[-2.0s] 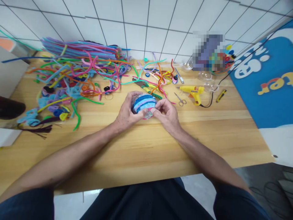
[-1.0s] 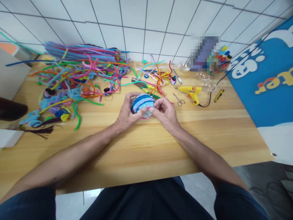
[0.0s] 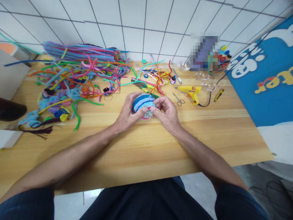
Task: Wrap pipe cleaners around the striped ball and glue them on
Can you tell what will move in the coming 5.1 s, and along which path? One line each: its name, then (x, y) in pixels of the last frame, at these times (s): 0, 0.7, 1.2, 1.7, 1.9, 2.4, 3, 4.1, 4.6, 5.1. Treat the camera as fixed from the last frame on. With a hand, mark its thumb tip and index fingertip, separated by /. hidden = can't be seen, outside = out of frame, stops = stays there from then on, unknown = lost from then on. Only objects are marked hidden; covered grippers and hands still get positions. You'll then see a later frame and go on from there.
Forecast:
yellow hot glue gun: (191, 92) (191, 92) (191, 92) (191, 92) (191, 92) (191, 92) (191, 92) (191, 92) (192, 92) (199, 87)
left hand: (146, 110)/(140, 93) (149, 110)/(141, 96) (127, 91)/(126, 102) (144, 109)/(139, 91) (147, 112)/(145, 95) (148, 112)/(144, 95) (146, 111)/(143, 95) (147, 109)/(138, 94) (145, 110)/(139, 93) (145, 108)/(136, 93)
right hand: (148, 107)/(154, 104) (147, 109)/(153, 106) (149, 109)/(154, 105) (150, 109)/(154, 105) (149, 109)/(154, 106) (148, 109)/(153, 106) (150, 110)/(152, 106) (169, 93)/(171, 92) (196, 94)/(204, 91) (192, 94)/(193, 92)

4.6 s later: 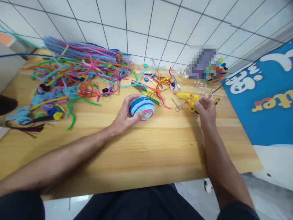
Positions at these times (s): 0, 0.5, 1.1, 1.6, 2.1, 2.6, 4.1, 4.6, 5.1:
blue striped pipe-cleaner ball: (142, 109) (141, 107) (140, 107) (139, 106) (139, 105) (141, 106) (136, 109) stops
yellow hot glue gun: (190, 99) (197, 95) (187, 99) (190, 100) (190, 100) (190, 100) (182, 99) (184, 98) (186, 97)
left hand: (143, 114)/(138, 97) (143, 112)/(135, 96) (142, 112)/(135, 96) (140, 109)/(134, 94) (137, 111)/(132, 93) (140, 113)/(134, 95) unknown
right hand: (194, 102)/(201, 99) (190, 101)/(190, 99) (185, 103)/(187, 101) (161, 182)/(149, 183) unknown

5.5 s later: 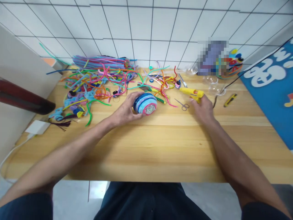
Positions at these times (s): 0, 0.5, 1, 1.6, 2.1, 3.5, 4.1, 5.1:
blue striped pipe-cleaner ball: (146, 104) (148, 96) stops
yellow hot glue gun: (193, 94) (172, 104) (162, 109) (164, 110) (164, 112) (165, 110) stops
left hand: (145, 116)/(145, 94) (151, 108)/(143, 87) stops
right hand: (190, 99)/(192, 96) (173, 112)/(171, 106) (167, 116)/(162, 107) stops

